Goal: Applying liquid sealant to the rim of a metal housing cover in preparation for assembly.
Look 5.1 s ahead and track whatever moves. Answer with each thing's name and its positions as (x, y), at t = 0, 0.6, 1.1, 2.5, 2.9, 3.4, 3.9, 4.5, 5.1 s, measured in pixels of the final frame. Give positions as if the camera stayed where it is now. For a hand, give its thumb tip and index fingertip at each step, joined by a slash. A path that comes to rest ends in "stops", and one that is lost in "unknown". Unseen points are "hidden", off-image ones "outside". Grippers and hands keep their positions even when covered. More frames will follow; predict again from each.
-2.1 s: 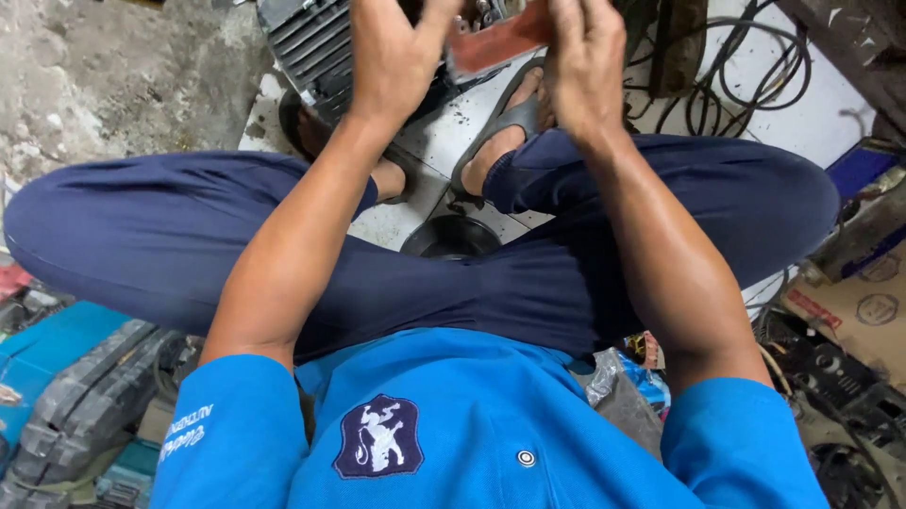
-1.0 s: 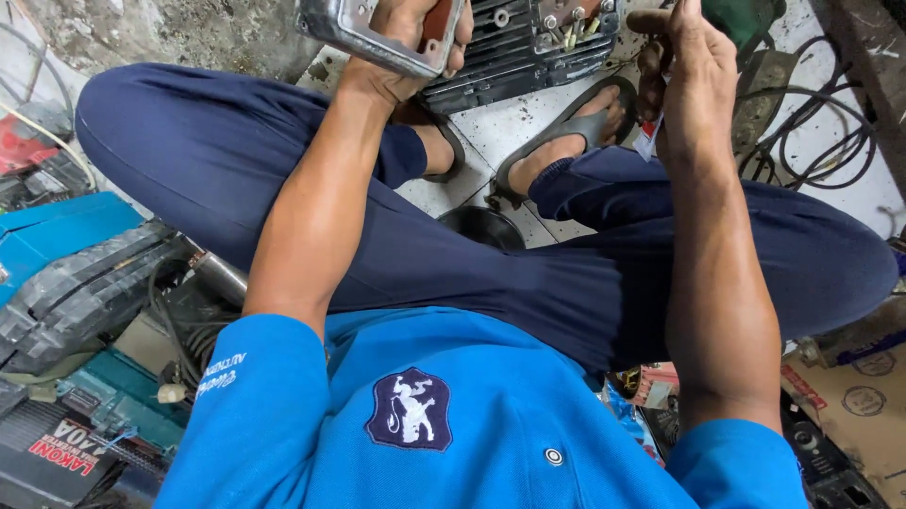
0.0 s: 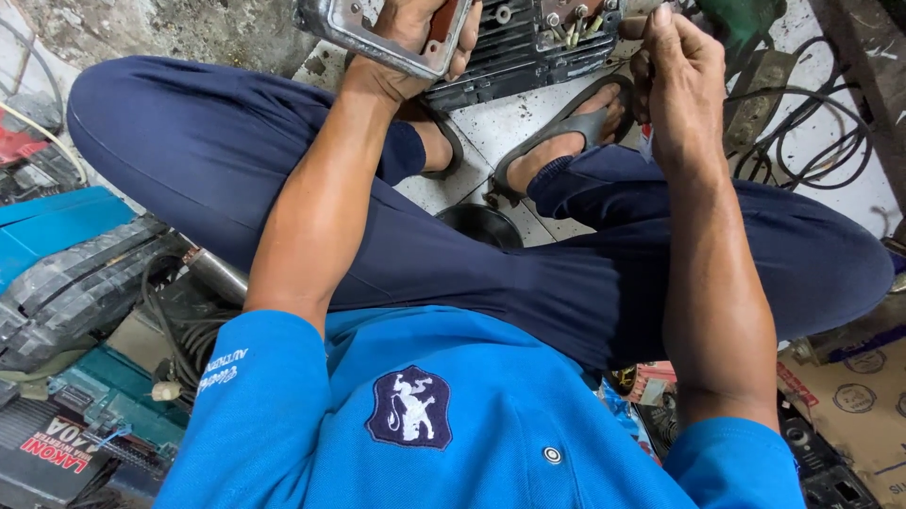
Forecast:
square metal housing cover: (385, 23) (387, 24) (390, 25) (403, 34) (402, 27) (387, 22) (392, 32) (417, 37) (491, 40)
small white sealant tube: (647, 140) (647, 141) (648, 144) (647, 133) (664, 82) (648, 62) (625, 78) (613, 110) hidden
left hand: outside/(480, 13) outside/(479, 23) (462, 15)/(476, 12) outside/(496, 22) outside/(490, 17) outside/(475, 13) outside/(482, 21) (477, 10)/(496, 35) (502, 75)/(517, 64)
right hand: (664, 13)/(623, 34) (663, 14)/(620, 37) (661, 16)/(623, 39) (641, 52)/(643, 19) (658, 30)/(702, 1) (683, 6)/(681, 12) (642, 22)/(646, 15) (603, 41)/(594, 19) (571, 57)/(557, 55)

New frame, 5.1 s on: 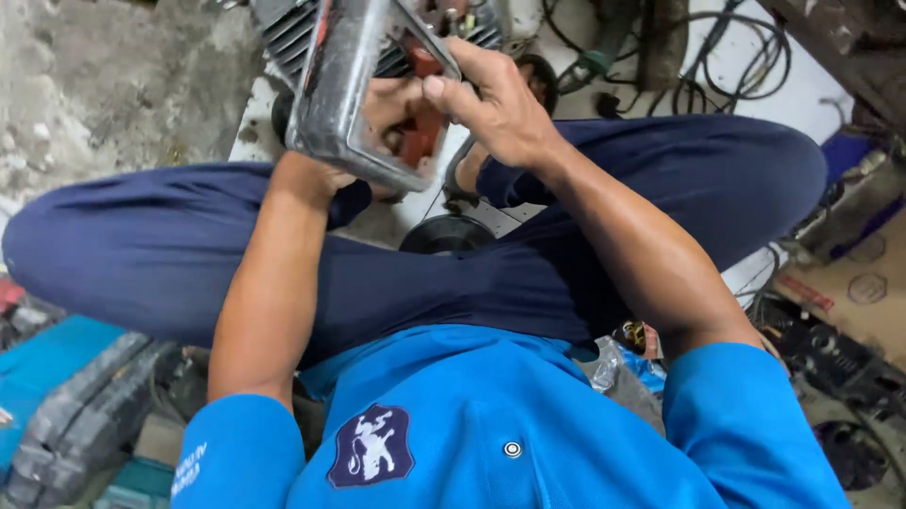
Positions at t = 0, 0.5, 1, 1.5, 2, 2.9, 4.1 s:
square metal housing cover: (371, 88) (373, 77) (307, 67) (350, 89) (369, 91) (326, 9) (326, 9)
small white sealant tube: hidden hidden hidden (496, 87) (477, 86) (429, 76) (226, 45)
left hand: (394, 113)/(410, 97) (363, 90)/(344, 42) (215, 64)/(260, 54) (290, 76)/(292, 69) (309, 80)/(300, 73) (315, 42)/(245, 16) (258, 4)/outside
right hand: (433, 83)/(428, 82) (425, 69)/outside (546, 0)/(546, 14) (473, 60)/(484, 33) (466, 65)/(459, 46) (429, 73)/(423, 34) unknown

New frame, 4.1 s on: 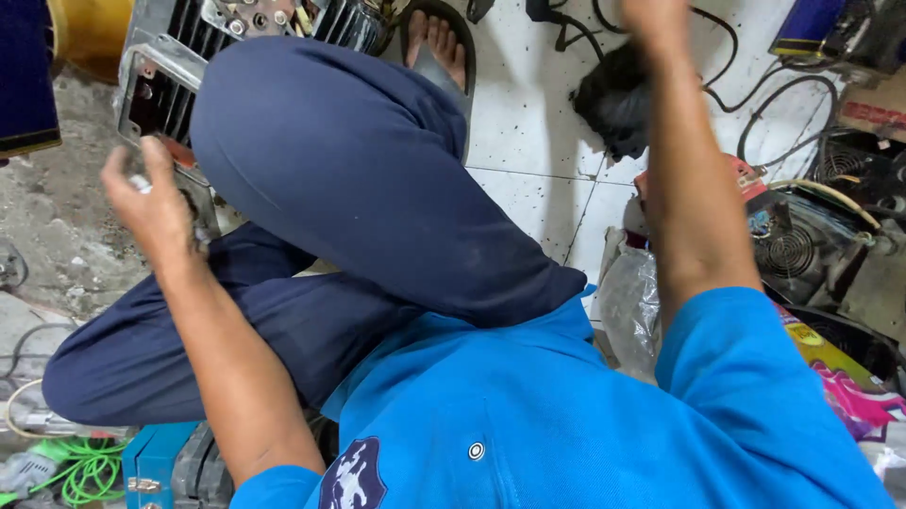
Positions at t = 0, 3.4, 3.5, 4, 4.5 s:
square metal housing cover: (164, 110) (228, 191) (218, 196) (214, 216) (104, 354)
small white sealant tube: (143, 185) hidden hidden (255, 270) (149, 383)
flat metal scraper blade: hidden (281, 126) (273, 130) (275, 145) (136, 252)
left hand: (146, 142)/(121, 146) (193, 196)/(213, 186) (186, 203)/(208, 187) (204, 235)/(221, 213) (152, 347)/(147, 338)

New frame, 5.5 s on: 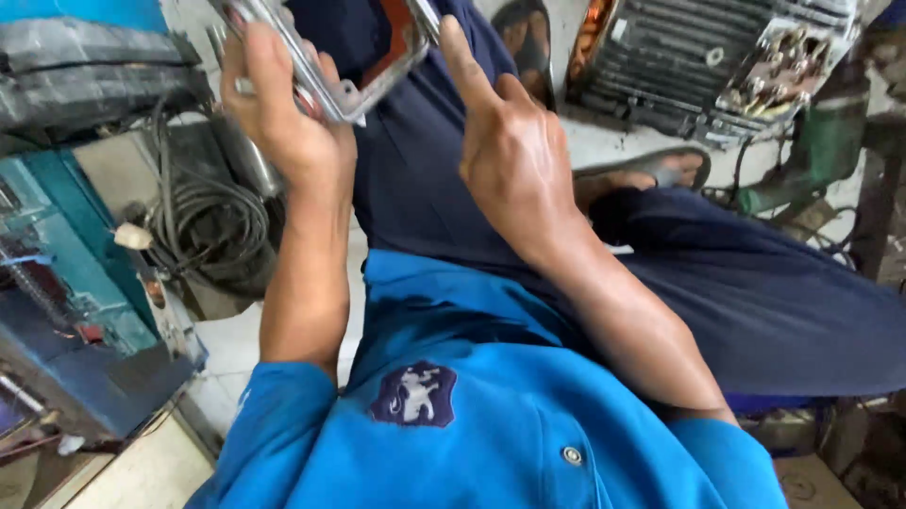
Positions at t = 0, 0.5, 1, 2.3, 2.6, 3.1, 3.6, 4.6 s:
square metal housing cover: (337, 42) (363, 29) (352, 21) (360, 40) (364, 38) (367, 27) (361, 39) (358, 40)
small white sealant tube: (249, 88) (261, 89) (272, 91) hidden hidden hidden hidden hidden
flat metal scraper blade: (425, 17) outside outside (326, 82) (325, 73) (301, 57) outside (467, 4)
left hand: (266, 57)/(278, 51) (280, 60)/(273, 33) (289, 48)/(309, 23) (266, 61)/(303, 62) (261, 57)/(313, 49) (267, 52)/(322, 51) (269, 60)/(314, 64) (248, 57)/(308, 48)
right hand: (489, 139)/(462, 54) (501, 135)/(471, 36) (469, 90)/(440, 8) (416, 162)/(369, 96) (413, 151)/(362, 89) (402, 130)/(341, 60) (397, 64)/outside (502, 83)/(490, 19)

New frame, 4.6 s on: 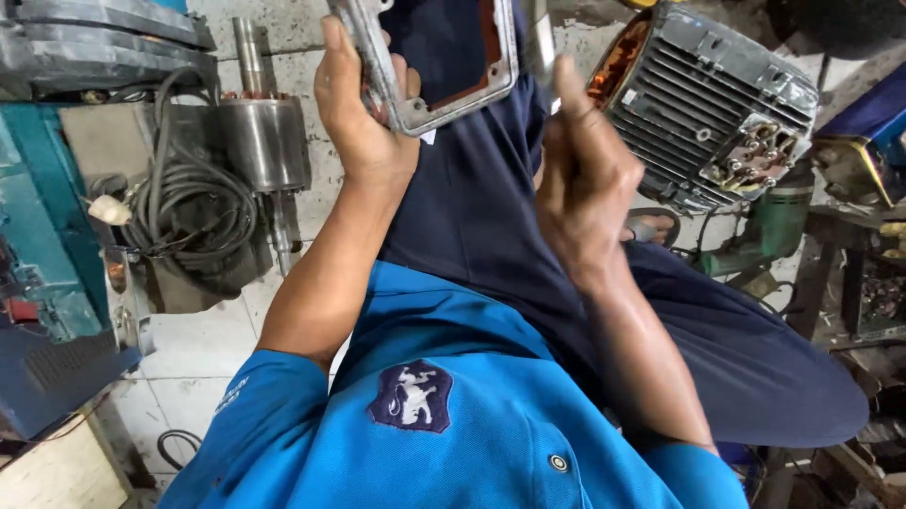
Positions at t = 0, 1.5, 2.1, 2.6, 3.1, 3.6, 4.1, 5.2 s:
flat metal scraper blade: (541, 40) (421, 105) (496, 64) (525, 56) (526, 38) (546, 11) outside hidden
left hand: (328, 38)/(381, 44) (353, 42)/(388, 53) (348, 45)/(386, 55) (340, 48)/(381, 60) (354, 34)/(386, 61) (354, 48)/(387, 83) (350, 50)/(385, 61) (348, 54)/(381, 72)
right hand: (553, 114)/(561, 57) (500, 187)/(489, 158) (508, 198)/(491, 128) (539, 152)/(539, 96) (539, 146)/(535, 89) (553, 75)/(562, 9) (499, 78)/(497, 4) (506, 70)/outside

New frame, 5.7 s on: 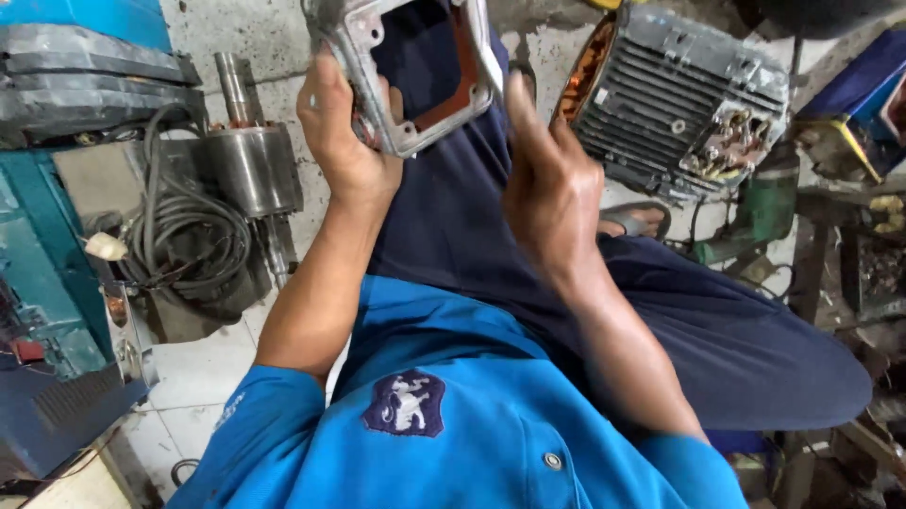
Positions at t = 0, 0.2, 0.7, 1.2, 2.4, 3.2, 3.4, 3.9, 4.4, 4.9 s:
square metal housing cover: (405, 65) (403, 61) (410, 63) (401, 68) (400, 69) (478, 93) (500, 110) (549, 134) (567, 88) (596, 112)
small white sealant tube: hidden hidden hidden hidden hidden hidden (396, 140) (398, 164) (432, 115) (463, 119)
flat metal scraper blade: (486, 51) (474, 59) (447, 79) (421, 97) hidden (735, 168) (734, 180) (733, 206) (603, 202) (608, 204)
left hand: (317, 68)/(357, 87) (320, 67)/(358, 79) (314, 72)/(349, 88) (308, 68)/(345, 77) (324, 76)/(362, 87) (356, 118)/(403, 110) (426, 111)/(446, 124) (445, 151)/(468, 150) (471, 94)/(499, 110) (498, 105)/(539, 94)
right hand: (516, 121)/(509, 65) (512, 108)/(498, 47) (503, 160)/(498, 107) (470, 197)/(446, 133) (506, 82)/(488, 20) (656, 195)/(669, 160) (559, 131)/(605, 56) (662, 248)/(654, 231) (579, 232)/(590, 229) (561, 232)/(566, 230)

